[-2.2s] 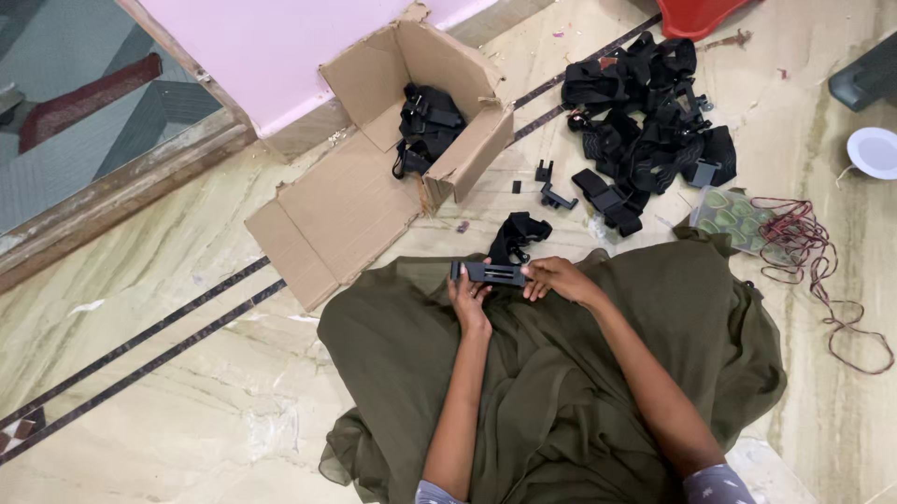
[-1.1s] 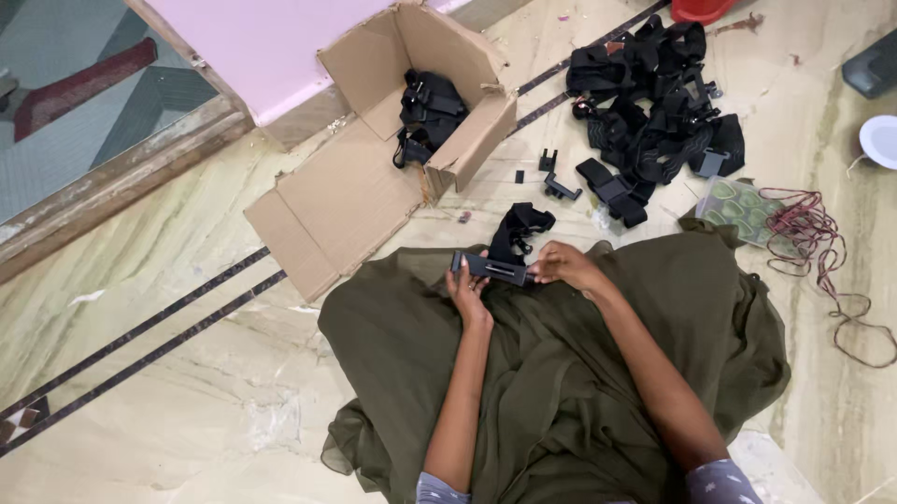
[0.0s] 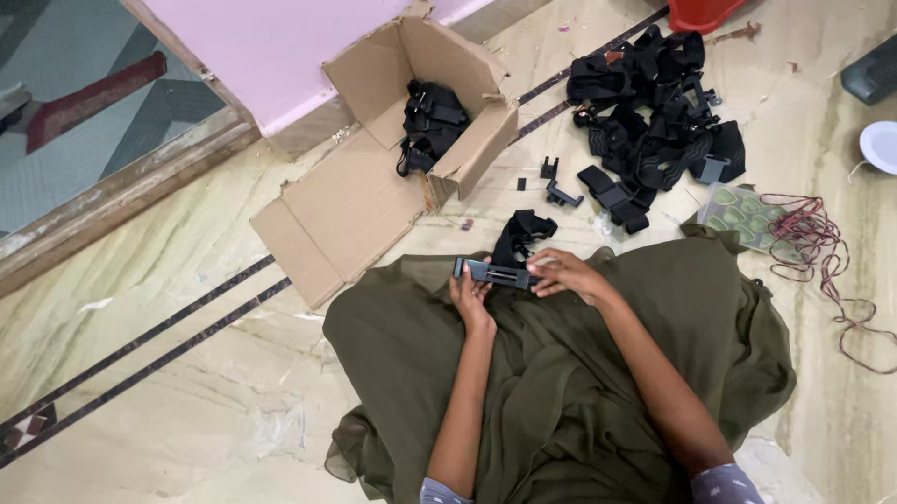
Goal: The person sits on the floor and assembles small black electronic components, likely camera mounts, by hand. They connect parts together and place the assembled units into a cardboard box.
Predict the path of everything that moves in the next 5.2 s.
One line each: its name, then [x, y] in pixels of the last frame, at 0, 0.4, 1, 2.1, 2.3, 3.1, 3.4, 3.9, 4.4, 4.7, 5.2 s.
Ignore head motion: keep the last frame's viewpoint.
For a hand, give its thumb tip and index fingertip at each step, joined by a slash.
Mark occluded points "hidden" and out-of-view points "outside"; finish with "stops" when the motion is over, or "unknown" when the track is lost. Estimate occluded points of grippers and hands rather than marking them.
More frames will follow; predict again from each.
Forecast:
black sliding clamp jaw with rods: [512, 277] [515, 271] [509, 284] [526, 250] [531, 256] [518, 272] [513, 266] stops
left hand: [464, 267]/[465, 261] [461, 266]/[462, 259] [457, 266]/[463, 261] [482, 267]/[467, 265] [487, 266]/[470, 259] [489, 265]/[478, 269] [487, 266]/[478, 272] [489, 265]/[479, 272] [485, 263]/[474, 270] [482, 264]/[476, 269] [477, 263]/[475, 271]
right hand: [534, 270]/[530, 263] [543, 273]/[539, 260] [520, 288]/[509, 275] [534, 259]/[535, 255] [534, 255]/[532, 256] [528, 263]/[519, 264] [529, 262]/[521, 256] [531, 263]/[523, 254] [533, 257]/[528, 266] [533, 261]/[528, 260] [537, 255]/[532, 256]

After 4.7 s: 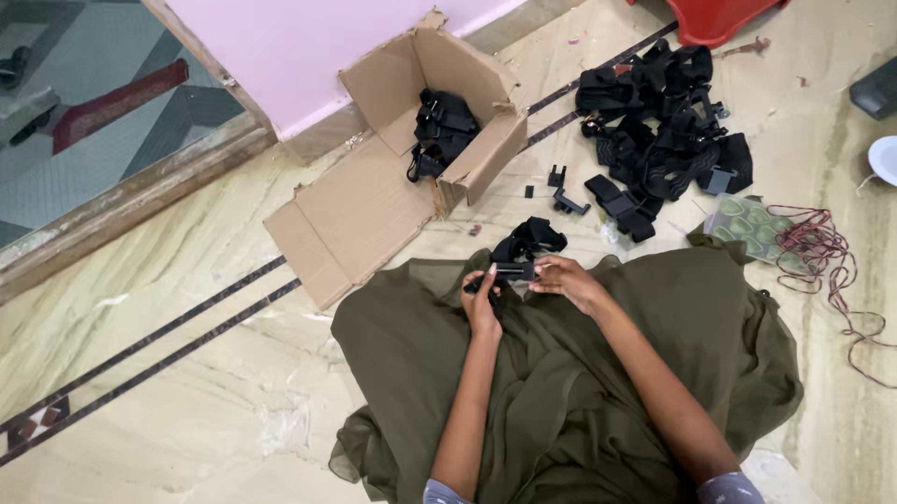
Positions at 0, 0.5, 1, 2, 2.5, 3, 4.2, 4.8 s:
black sliding clamp jaw with rods: [517, 270] [518, 267] [519, 299] [514, 300] [516, 295] [518, 293] [522, 285] [525, 282]
left hand: [489, 270]/[483, 276] [485, 270]/[482, 277] [471, 270]/[466, 267] [482, 270]/[473, 264] [489, 272]/[475, 265] [489, 269]/[477, 259] stops
right hand: [541, 267]/[536, 266] [545, 262]/[540, 263] [526, 315]/[527, 304] [519, 319]/[522, 304] [523, 312]/[528, 297] [529, 311]/[534, 296] [545, 290]/[544, 290] [547, 290]/[553, 291]

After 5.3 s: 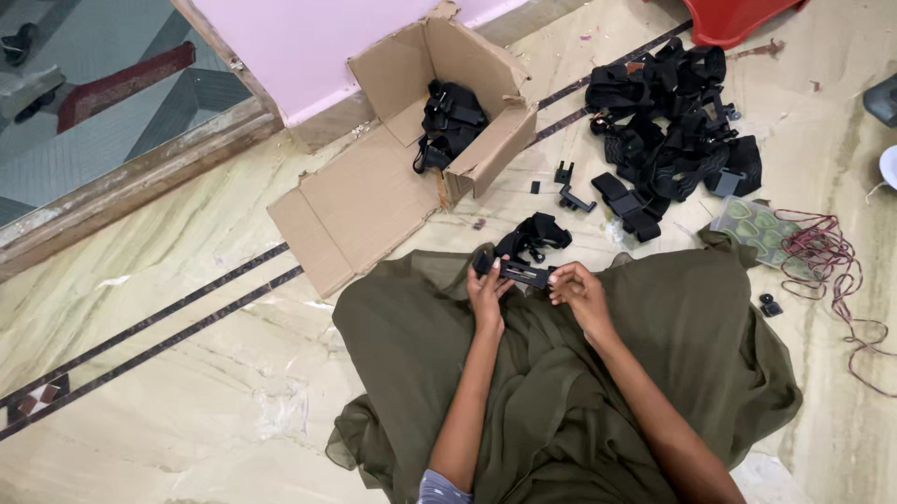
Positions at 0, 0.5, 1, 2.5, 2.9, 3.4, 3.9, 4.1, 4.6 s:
right hand: [555, 281]/[553, 277] [554, 280]/[551, 278] [545, 283]/[546, 280] [542, 290]/[545, 283] [550, 281]/[546, 280] [541, 291]/[540, 284] stops

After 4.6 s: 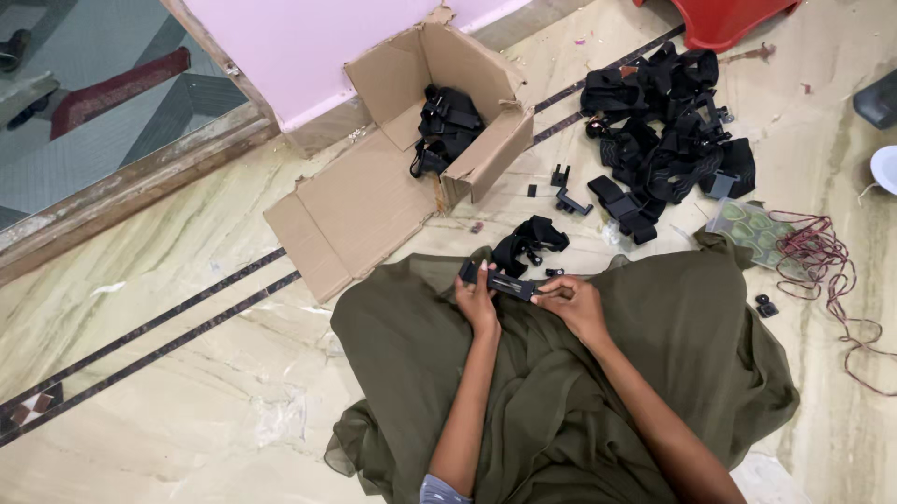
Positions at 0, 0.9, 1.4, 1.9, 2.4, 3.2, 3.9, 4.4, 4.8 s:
black sliding clamp jaw with rods: [516, 287] [524, 286] [519, 288] [521, 284] [518, 287] [531, 273] [527, 280] [532, 279] [534, 276]
left hand: [482, 267]/[472, 261] [494, 263]/[478, 260] [485, 265]/[482, 259] [486, 265]/[484, 259] [483, 267]/[482, 261] [499, 271]/[498, 260] [492, 278]/[494, 270] stops
right hand: [539, 298]/[542, 291] [548, 290]/[545, 305] [541, 289]/[539, 309] [543, 293]/[542, 287] [540, 289]/[539, 285] [556, 281]/[559, 272] [552, 287]/[556, 279] [560, 276]/[556, 272] [561, 274]/[556, 270]

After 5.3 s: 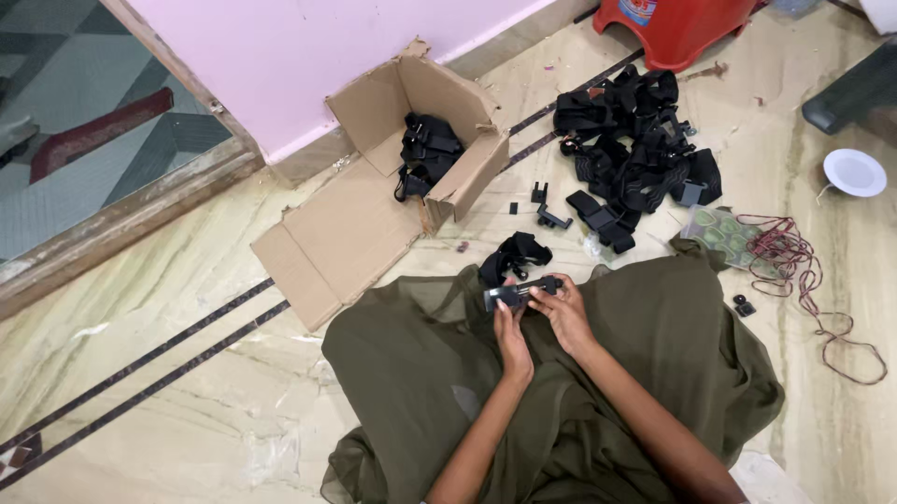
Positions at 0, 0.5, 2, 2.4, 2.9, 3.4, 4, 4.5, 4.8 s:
black phone clamp body: [499, 298] [509, 295] [521, 302] [531, 306] [525, 309] [522, 313] [529, 315] stops
black sliding clamp jaw with rods: [538, 287] [548, 284] [563, 273] [557, 280] [545, 286] [541, 290] [547, 293] stops
left hand: [500, 305]/[509, 284] [514, 303]/[524, 291] [540, 302]/[535, 292] [547, 308]/[546, 300] [545, 313]/[542, 307] [544, 315]/[539, 310] [546, 317]/[546, 311] [558, 324]/[553, 317] [556, 321]/[552, 313]
right hand: [538, 290]/[544, 276] [539, 292]/[551, 278] [566, 273]/[572, 247] [555, 283]/[558, 259] [544, 290]/[545, 266] [541, 295]/[539, 266] [565, 280]/[558, 272] [568, 282]/[566, 268] [571, 280]/[563, 260]

